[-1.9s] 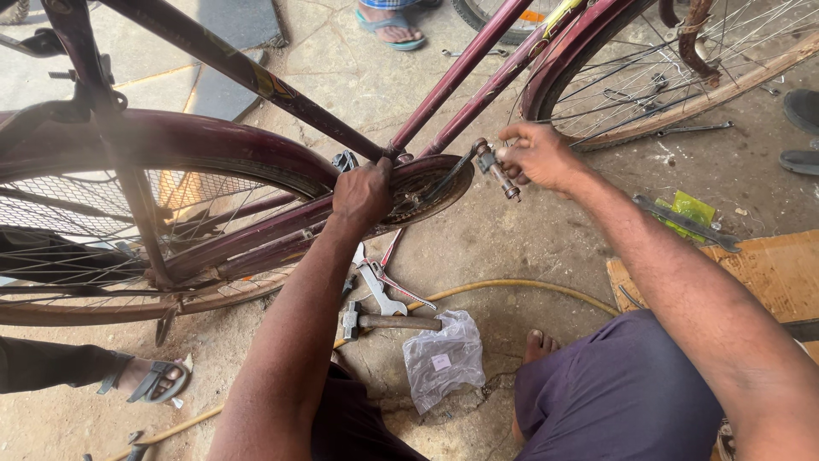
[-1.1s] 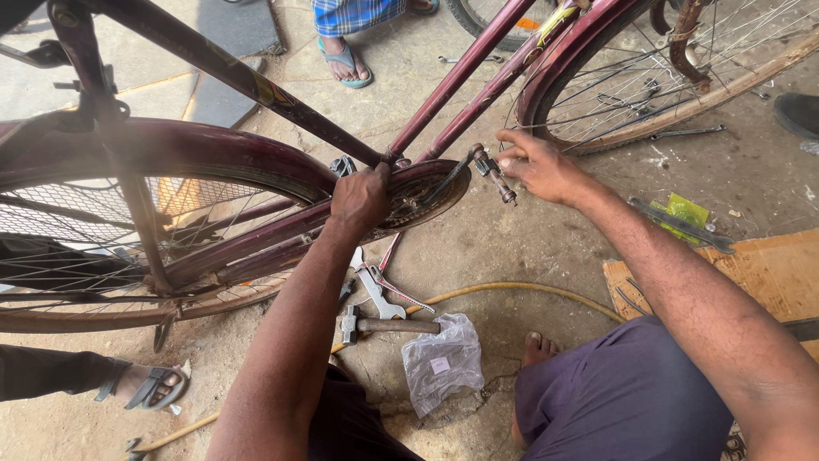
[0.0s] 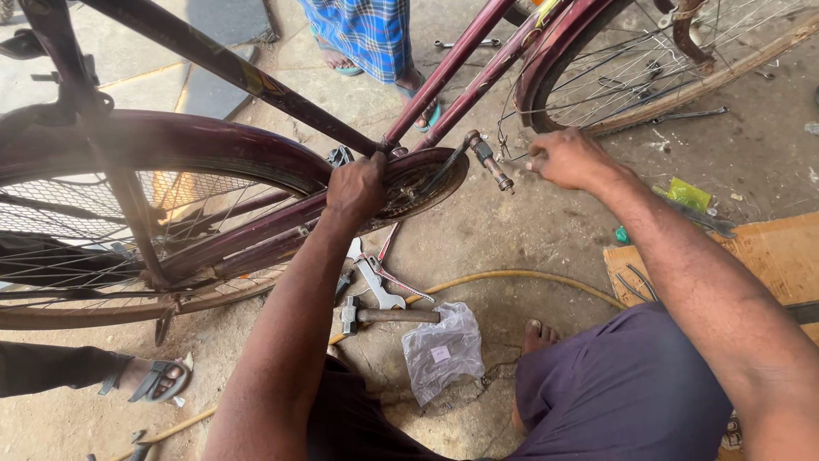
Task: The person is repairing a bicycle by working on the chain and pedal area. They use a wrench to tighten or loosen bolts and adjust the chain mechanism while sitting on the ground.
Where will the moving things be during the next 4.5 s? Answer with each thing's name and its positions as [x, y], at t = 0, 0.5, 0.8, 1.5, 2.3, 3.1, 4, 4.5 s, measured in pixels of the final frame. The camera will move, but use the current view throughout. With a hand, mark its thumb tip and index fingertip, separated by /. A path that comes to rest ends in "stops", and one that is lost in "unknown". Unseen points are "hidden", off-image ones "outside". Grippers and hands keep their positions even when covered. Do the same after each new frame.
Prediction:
maroon bicycle: [385, 159] [385, 160] [385, 159] [390, 181] [391, 185] [390, 179] [378, 171] [384, 166]
metal pedal spindle on crank: [491, 164] [492, 164] [492, 166] [501, 191] [499, 190] [465, 191] [456, 165] [462, 160]
left hand: [376, 180]/[377, 165] [378, 177]/[375, 162] [386, 173]/[380, 146] [466, 152]/[463, 114] [463, 164]/[460, 120] [426, 149]/[410, 137] [380, 182]/[379, 167] [390, 182]/[376, 173]
right hand: [536, 166]/[534, 155] [504, 153]/[495, 155] [505, 157]/[495, 149] [510, 183]/[484, 158] [507, 179]/[495, 159] [449, 215]/[458, 218] [463, 186]/[465, 169] [461, 184]/[468, 170]

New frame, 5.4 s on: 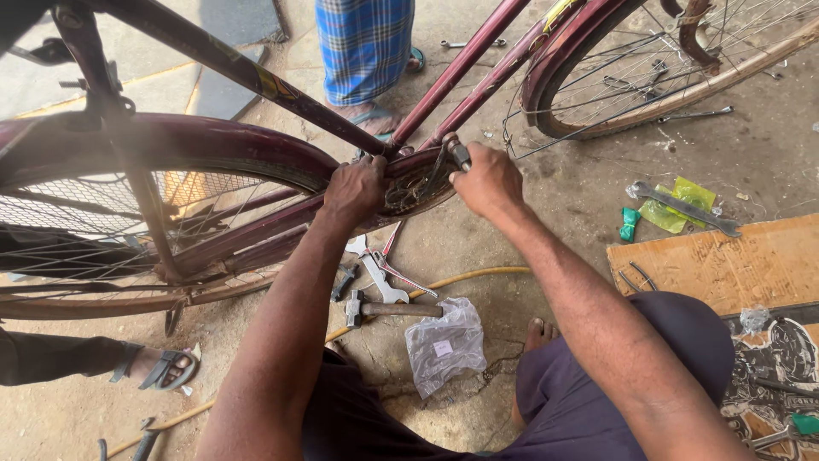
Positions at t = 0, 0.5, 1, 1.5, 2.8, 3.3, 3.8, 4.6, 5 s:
right hand: [461, 177]/[468, 167] [458, 177]/[470, 167] [478, 165]/[470, 156] [453, 175]/[468, 160] [458, 173]/[469, 157] [460, 175]/[470, 152] [456, 171]/[463, 147] [459, 168]/[466, 156] [460, 168]/[466, 156]

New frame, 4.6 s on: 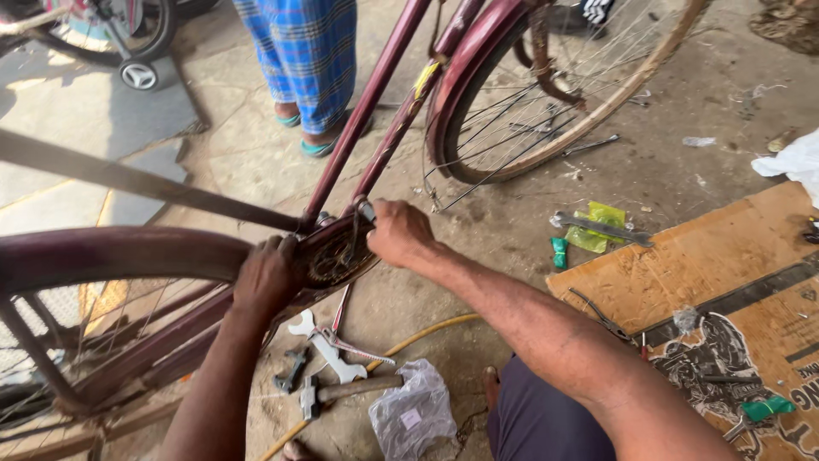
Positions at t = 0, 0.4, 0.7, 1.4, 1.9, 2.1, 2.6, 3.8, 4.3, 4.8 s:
metal pedal spindle on crank: [369, 214] [364, 213] [364, 211] [365, 208] [370, 206] [369, 206] [370, 203] [378, 199] [371, 206] [369, 210]
left hand: [303, 262]/[292, 242] [309, 247]/[297, 240] [311, 251]/[298, 243] [312, 247]/[301, 236] [306, 242]/[298, 241] [297, 243]/[298, 238] [300, 242]/[298, 239] [309, 242]/[304, 234] [301, 245]/[300, 241] [308, 244]/[301, 243]

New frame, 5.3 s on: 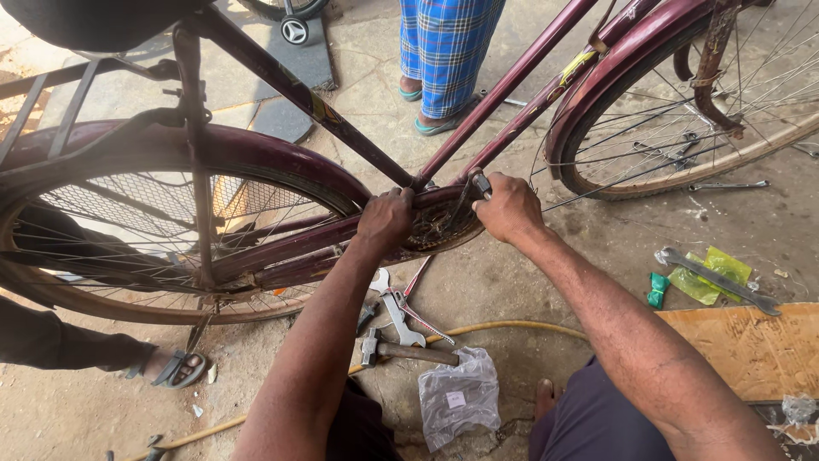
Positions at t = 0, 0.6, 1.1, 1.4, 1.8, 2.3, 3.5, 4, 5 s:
right hand: [477, 206]/[491, 197] [479, 206]/[493, 197] [477, 206]/[493, 199] [476, 204]/[491, 197] [477, 205]/[492, 196] [476, 206]/[490, 199] [477, 204]/[490, 197] [477, 204]/[490, 196] [474, 193]/[472, 158]

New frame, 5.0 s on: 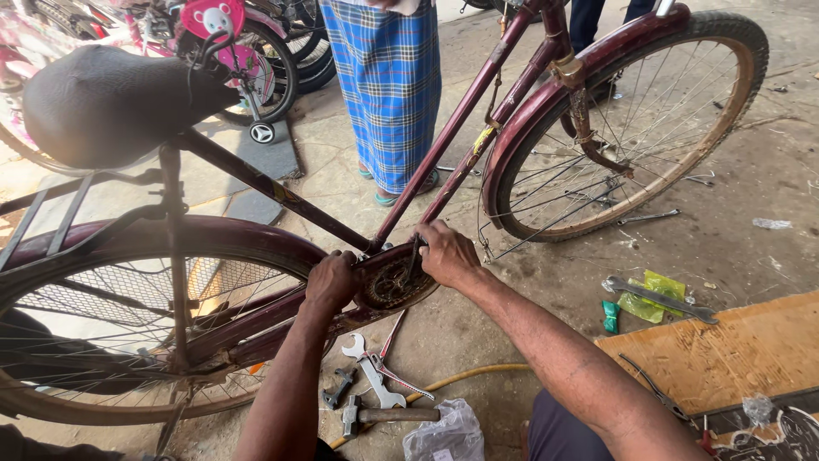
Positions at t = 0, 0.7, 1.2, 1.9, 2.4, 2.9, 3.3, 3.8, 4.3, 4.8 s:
left hand: [365, 270]/[355, 264] [341, 255]/[336, 262] [350, 276]/[342, 275] [350, 277]/[341, 272] [360, 281]/[347, 274] [331, 284]/[324, 285] [325, 293]/[322, 290] [321, 288]/[322, 287] [334, 292]/[326, 291] [315, 332]/[307, 325]

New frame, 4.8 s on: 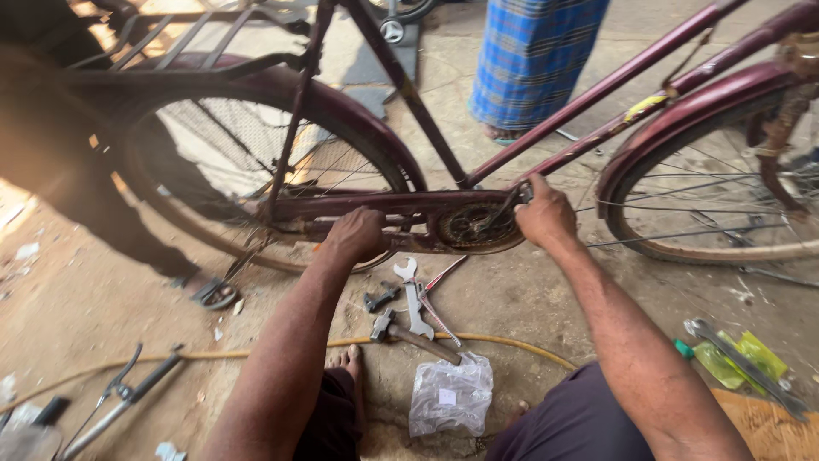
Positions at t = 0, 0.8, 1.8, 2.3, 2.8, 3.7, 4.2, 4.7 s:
left hand: [387, 237]/[381, 228] [410, 211]/[399, 197] [398, 203]/[399, 187] [402, 208]/[398, 188] [393, 207]/[397, 190] [401, 192]/[388, 203] [393, 183]/[387, 192] [395, 192]/[390, 190]
right hand: [519, 208]/[530, 178] [530, 216]/[539, 178] [534, 214]/[542, 162] [531, 210]/[538, 158] [534, 214]/[535, 174] [524, 214]/[532, 172] stops

